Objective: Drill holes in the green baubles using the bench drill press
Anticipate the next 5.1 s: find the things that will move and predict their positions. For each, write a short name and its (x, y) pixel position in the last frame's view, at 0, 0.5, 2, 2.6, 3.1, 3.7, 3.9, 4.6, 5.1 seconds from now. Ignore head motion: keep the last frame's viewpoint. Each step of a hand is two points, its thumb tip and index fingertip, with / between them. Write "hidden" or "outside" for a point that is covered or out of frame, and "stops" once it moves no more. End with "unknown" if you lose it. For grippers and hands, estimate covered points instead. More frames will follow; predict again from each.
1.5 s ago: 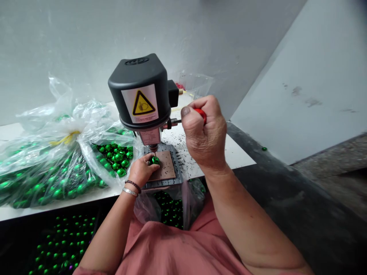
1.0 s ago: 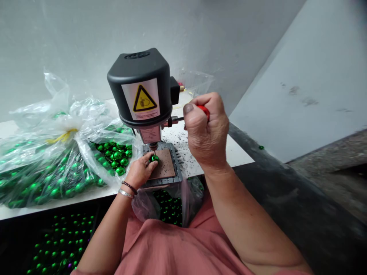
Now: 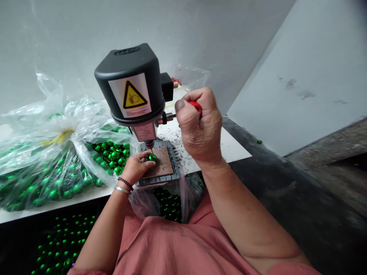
drill press feed lever with red knob: (195, 108) (192, 129) (195, 99) (190, 123) (185, 128) (188, 128) (188, 128) (191, 117) (175, 76)
shiny green bauble: (152, 158) (154, 158) (149, 156) (149, 156) (149, 156) (149, 156) (149, 156) (149, 156) (144, 160)
shiny green bauble: hidden hidden hidden (177, 181) (192, 167) (198, 165) (200, 165) (196, 156) (190, 212)
left hand: (155, 162)/(152, 153) (157, 162)/(156, 155) (143, 169)/(145, 170) (172, 137)/(189, 145) (192, 110)/(191, 128) (193, 109)/(191, 126) (197, 108)/(190, 126) (172, 91)/(190, 118) (201, 165)/(209, 168)
right hand: (179, 102)/(180, 109) (179, 123)/(184, 127) (178, 92)/(181, 104) (183, 110)/(177, 120) (201, 92)/(173, 100) (165, 89)/(165, 91) (170, 83)/(168, 90) unknown

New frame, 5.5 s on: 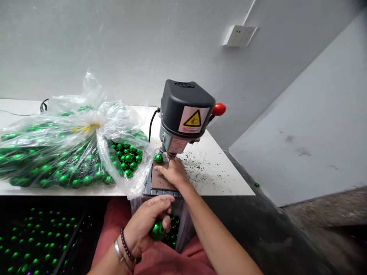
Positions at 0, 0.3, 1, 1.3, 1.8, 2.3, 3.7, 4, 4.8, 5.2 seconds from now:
shiny green bauble: (158, 158) (156, 151) (155, 150) (153, 174) (162, 232) (158, 250) (170, 242) (171, 240) hidden hidden
shiny green bauble: (157, 230) (153, 219) (145, 202) (142, 195) (145, 259) outside (147, 249) (152, 238) (163, 228) (164, 216)
left hand: (172, 200)/(173, 199) (151, 163)/(154, 158) (159, 152)/(158, 149) (155, 179)/(151, 164) (162, 245)/(161, 216) (160, 261)/(162, 232) (149, 225)/(156, 230) (150, 230)/(155, 224) (168, 241)/(164, 215) (167, 222)/(163, 204)
right hand: (156, 167)/(164, 158) (161, 165)/(162, 158) (189, 176)/(185, 175) (182, 185)/(178, 183) (165, 243)/(164, 220) (161, 260)/(160, 235) (171, 250)/(166, 225) (172, 250)/(167, 223) (167, 235)/(162, 231) (172, 222)/(166, 219)

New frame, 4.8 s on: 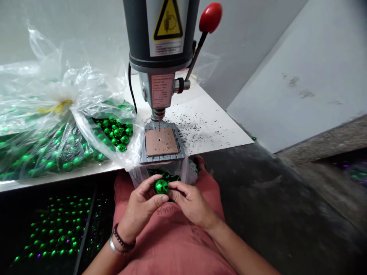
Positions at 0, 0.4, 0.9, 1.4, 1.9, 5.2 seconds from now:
shiny green bauble: (162, 187) (161, 177) (156, 135) (161, 136) stops
left hand: (166, 196)/(161, 177) (164, 181)/(159, 167) (159, 137)/(158, 133) (163, 140)/(160, 132) stops
right hand: (166, 191)/(162, 190) (170, 180)/(165, 180) (182, 177)/(177, 182) (187, 178)/(181, 182) (202, 90)/(192, 103) unknown

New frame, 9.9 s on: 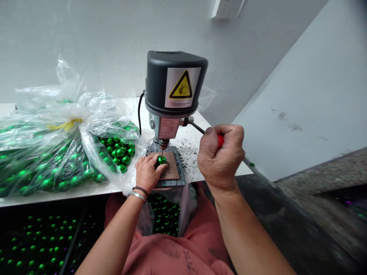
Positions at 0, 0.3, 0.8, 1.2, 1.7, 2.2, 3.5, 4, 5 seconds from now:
drill press feed lever with red knob: (219, 141) (217, 144) (207, 154) (227, 103) (227, 101) (228, 105) (230, 108) (228, 109) (227, 110)
shiny green bauble: (162, 161) (161, 161) (161, 162) (162, 162) (157, 181) (158, 188) hidden hidden hidden
shiny green bauble: hidden hidden hidden hidden hidden hidden (132, 151) (131, 148) (152, 160)
shiny green bauble: hidden hidden hidden hidden hidden hidden hidden (128, 158) (144, 173)
left hand: (164, 165)/(160, 156) (164, 165)/(160, 157) (164, 165)/(160, 157) (164, 166)/(160, 158) (159, 186)/(157, 171) (161, 196)/(159, 176) (130, 159)/(136, 146) (130, 144)/(133, 144) (154, 159)/(152, 158)
right hand: (209, 132)/(210, 136) (207, 136)/(208, 138) (201, 146)/(203, 145) (218, 95)/(215, 109) (217, 89)/(216, 102) (221, 94)/(216, 107) (220, 97)/(216, 108) (221, 98)/(214, 107) (225, 97)/(216, 108)

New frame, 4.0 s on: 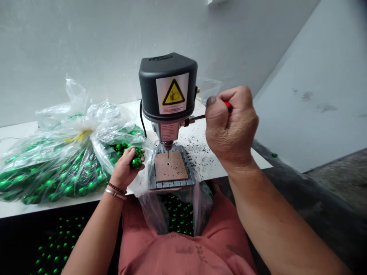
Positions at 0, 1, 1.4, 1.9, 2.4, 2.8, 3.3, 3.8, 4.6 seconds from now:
drill press feed lever with red knob: (227, 107) (227, 109) (227, 108) (228, 108) (228, 116) (222, 135) (218, 144) (215, 151) (225, 107)
shiny green bauble: (138, 153) (159, 163) (164, 160) (168, 161) (169, 162) (168, 161) (169, 162) (168, 161) hidden
shiny green bauble: (136, 163) (152, 176) hidden hidden hidden hidden hidden hidden (156, 174)
left hand: (136, 149)/(139, 149) (160, 162)/(159, 161) (172, 163)/(168, 157) (172, 166)/(168, 157) (173, 166)/(169, 159) (173, 166)/(170, 159) (173, 166)/(170, 160) (173, 166)/(170, 161) (150, 156)/(159, 164)
right hand: (216, 99)/(212, 107) (219, 98)/(213, 108) (218, 99)/(213, 109) (219, 100)/(215, 109) (218, 108)/(214, 114) (209, 128)/(214, 132) (205, 138)/(210, 139) (203, 145)/(207, 143) (211, 98)/(213, 107)

